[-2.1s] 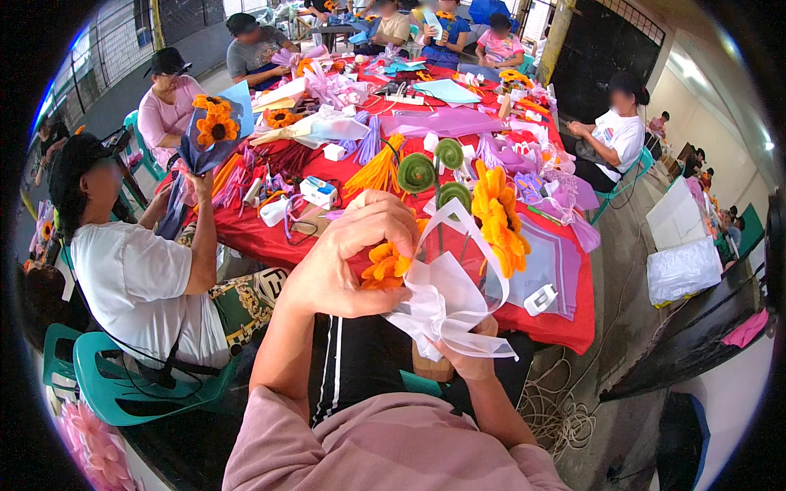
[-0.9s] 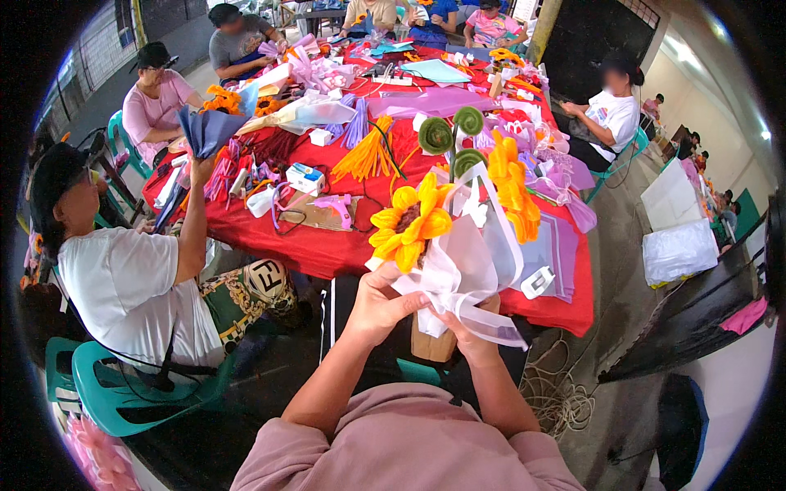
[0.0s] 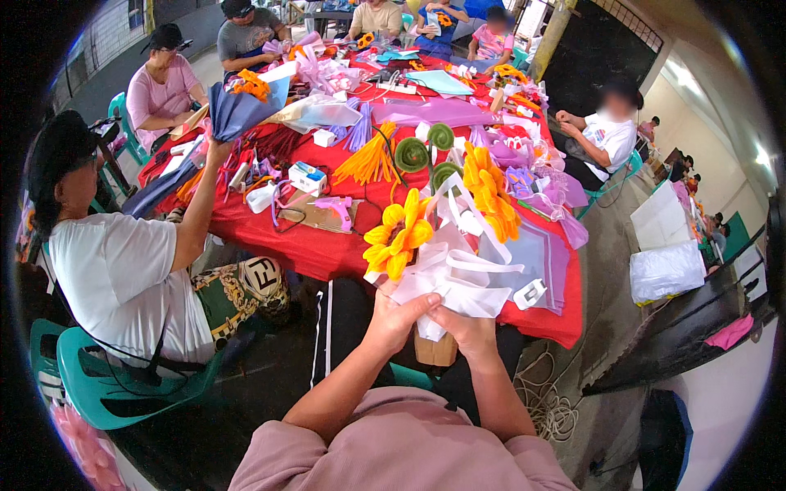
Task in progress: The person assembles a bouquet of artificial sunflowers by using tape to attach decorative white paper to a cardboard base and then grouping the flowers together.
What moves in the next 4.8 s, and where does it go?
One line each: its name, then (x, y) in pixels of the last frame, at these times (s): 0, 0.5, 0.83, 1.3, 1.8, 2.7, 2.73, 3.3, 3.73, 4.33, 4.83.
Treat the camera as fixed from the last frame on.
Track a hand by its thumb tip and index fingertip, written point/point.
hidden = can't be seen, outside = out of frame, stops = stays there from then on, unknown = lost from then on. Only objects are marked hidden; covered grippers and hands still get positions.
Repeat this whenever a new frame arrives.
sunflower bouquet with white paper and cardboard base: (445, 245) (456, 246) (459, 252) (460, 249) (466, 233) (436, 212) (436, 212) (437, 215) (447, 209) (462, 214) (451, 215)
left hand: (435, 299)/(431, 272) (438, 318)/(431, 282) (438, 319)/(436, 276) (433, 289)/(431, 258) (456, 298)/(445, 252) (438, 270)/(427, 241) (438, 271)/(427, 241) (441, 278)/(431, 243) (444, 271)/(442, 242) (455, 270)/(453, 241) (448, 266)/(443, 240)
right hand: (430, 306)/(442, 269) (441, 313)/(461, 267) (438, 311)/(458, 268) (443, 301)/(474, 258) (450, 288)/(466, 258) (461, 282)/(479, 274) (458, 279)/(476, 271) (454, 277)/(478, 271) (445, 281)/(460, 250) (451, 277)/(460, 250) (445, 276)/(454, 249)

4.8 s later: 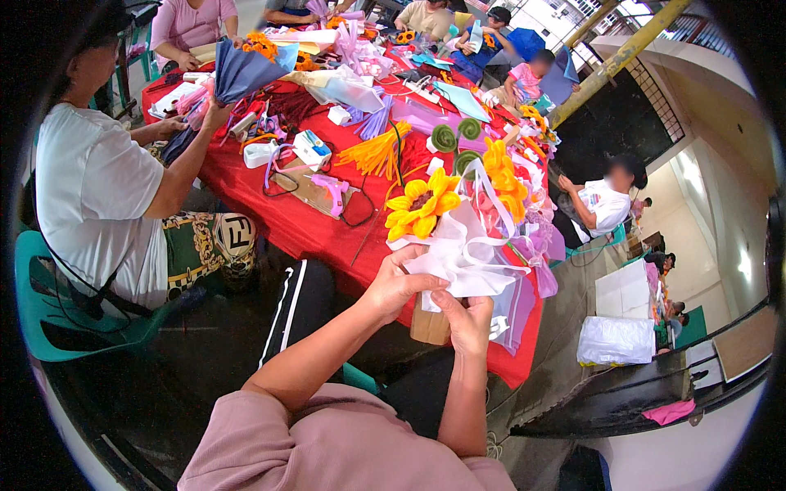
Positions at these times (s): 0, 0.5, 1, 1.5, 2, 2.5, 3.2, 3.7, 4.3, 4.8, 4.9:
sunflower bouquet with white paper and cardboard base: (457, 236) (452, 227) (452, 237) (457, 235) (475, 246) (458, 250) (451, 251) (460, 250) (441, 252) (433, 248) (434, 248)
left hand: (439, 283)/(440, 257) (443, 275)/(439, 253) (437, 291)/(436, 262) (436, 293)/(430, 273) (449, 304)/(445, 265) (442, 285)/(440, 267) (423, 285)/(422, 262) (436, 321)/(427, 276) (419, 310)/(417, 286) (414, 306)/(413, 283) (414, 305)/(415, 283)
right hand: (434, 292)/(449, 268) (430, 300)/(445, 272) (436, 305)/(446, 279) (431, 297)/(437, 279) (440, 308)/(453, 279) (426, 308)/(441, 280) (421, 312)/(429, 290) (426, 309)/(432, 292) (418, 310)/(427, 296) (415, 310)/(418, 298) (416, 310)/(419, 299)

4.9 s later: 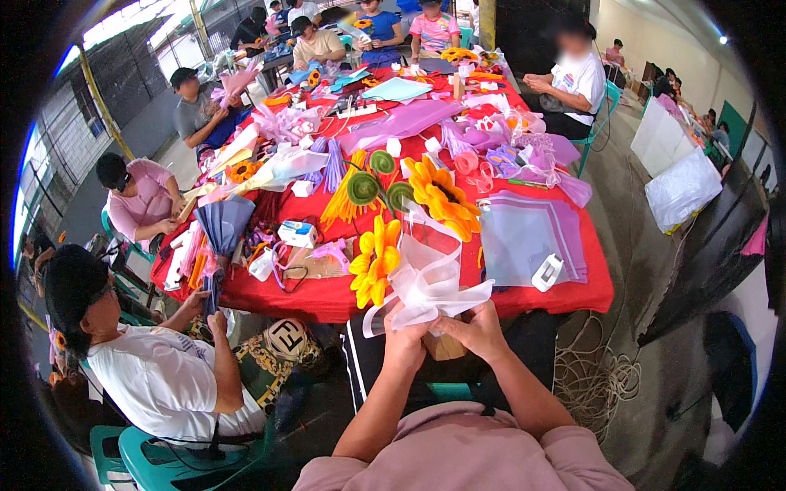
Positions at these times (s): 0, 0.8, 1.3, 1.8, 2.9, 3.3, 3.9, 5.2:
sunflower bouquet with white paper and cardboard base: (420, 255) (404, 254) (390, 252) (415, 263) (427, 265) (425, 266) (427, 271) (424, 275)
left hand: (435, 315)/(429, 293) (426, 310)/(418, 292) (406, 296)/(395, 274) (428, 294)/(425, 281) (439, 303)/(437, 290) (439, 305)/(436, 293) (436, 305)/(436, 299) (438, 315)/(431, 299)
right hand: (436, 320)/(437, 307) (425, 329)/(431, 297) (459, 332)/(460, 325) (484, 331)/(479, 331) (442, 314)/(448, 302) (437, 318)/(440, 300) (434, 319)/(438, 303) (437, 323)/(444, 317)

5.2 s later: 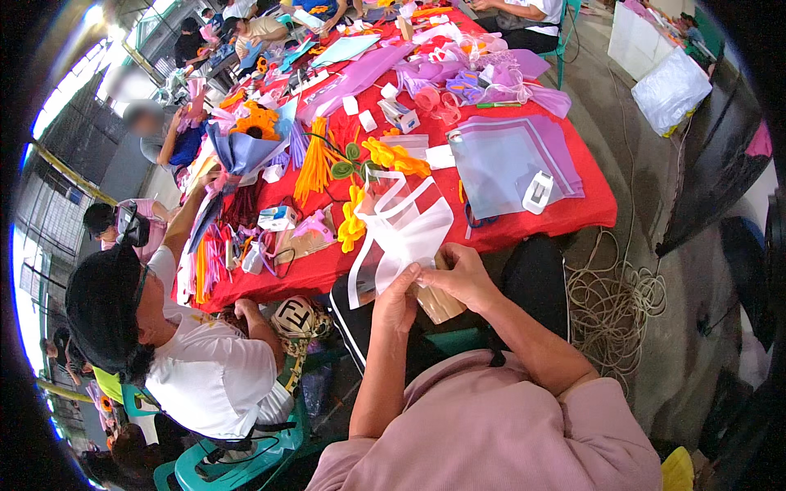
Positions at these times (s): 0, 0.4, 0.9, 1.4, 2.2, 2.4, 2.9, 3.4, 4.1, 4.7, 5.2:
sunflower bouquet with white paper and cardboard base: (395, 227) (396, 229) (403, 209) (410, 197) (409, 198) (405, 198) (408, 196) (415, 195) stops
left hand: (417, 266)/(411, 249) (416, 258)/(404, 239) (419, 232)/(407, 216) (422, 218)/(410, 205) (421, 214)/(414, 206) (419, 215)/(412, 206) (420, 215)/(411, 208) (428, 215)/(419, 207) (425, 218)/(412, 210) (424, 216)/(413, 209) (429, 215)/(420, 207)
right hand: (418, 274)/(429, 265) (421, 277)/(430, 266) (423, 252)/(430, 243) (425, 234)/(432, 227) (426, 238)/(433, 226) (429, 243)/(438, 223) (548, 237)/(547, 237) (568, 229)/(567, 229) (561, 206)/(557, 214) (554, 230)/(556, 217) (557, 223)/(558, 226)

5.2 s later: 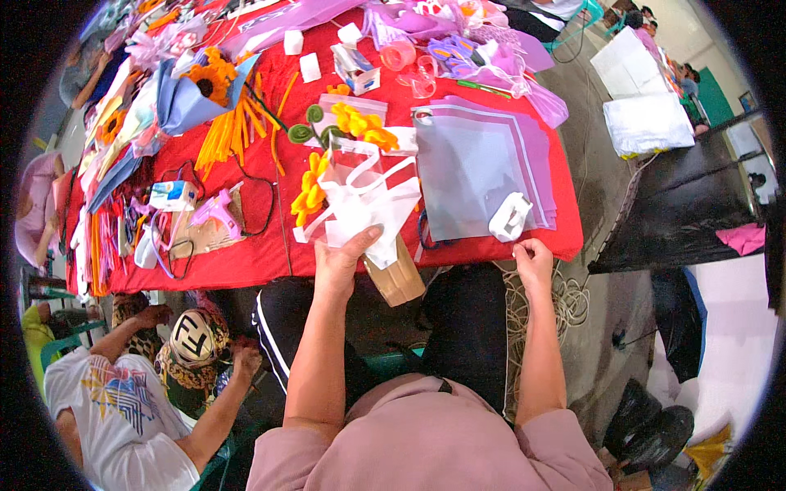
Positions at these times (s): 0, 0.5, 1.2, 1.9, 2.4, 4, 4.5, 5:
sunflower bouquet with white paper and cardboard base: (359, 203) (363, 196) (464, 175) (526, 171) (510, 167) (452, 231) (452, 237) (457, 261)
strip of clear tape: hidden hidden (519, 239) (543, 233) (539, 224) (449, 354) (451, 361) (459, 376)
left hand: (376, 232)/(361, 211) (377, 232)/(360, 210) (464, 207)/(467, 188) (526, 183)/(528, 179) (507, 180)/(511, 181) (470, 284)/(459, 244) (472, 292)/(459, 253) (475, 309)/(465, 269)
right hand: (517, 246)/(517, 249) (514, 246)/(518, 250) (517, 242)/(518, 242) (527, 247)/(522, 240) (537, 235)/(524, 234) (487, 365)/(479, 364) (481, 367)/(480, 370) (479, 382)/(478, 377)

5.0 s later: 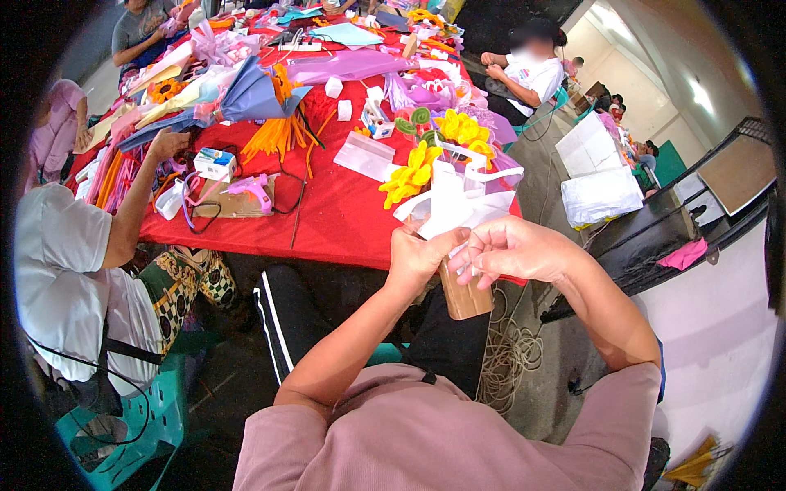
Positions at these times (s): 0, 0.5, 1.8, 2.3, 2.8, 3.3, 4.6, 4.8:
sunflower bouquet with white paper and cardboard base: (452, 206) (445, 206) (436, 198) (443, 207) (447, 208) (456, 199) (468, 196) (457, 194)
strip of clear tape: (457, 264) (472, 273) hidden hidden hidden hidden hidden hidden
left hand: (462, 233)/(454, 217) (457, 237)/(448, 218) (448, 232)/(441, 206) (457, 229)/(442, 204) (461, 232)/(444, 207) (460, 230)/(447, 214) (422, 230)/(426, 221) (409, 236)/(416, 238)
right hand: (471, 263)/(469, 267) (482, 268)/(482, 271) (481, 253)/(485, 254) (481, 250)/(483, 244) (476, 247)/(467, 254) (460, 250)/(469, 234) (457, 235)/(450, 217) (451, 235)/(445, 217)

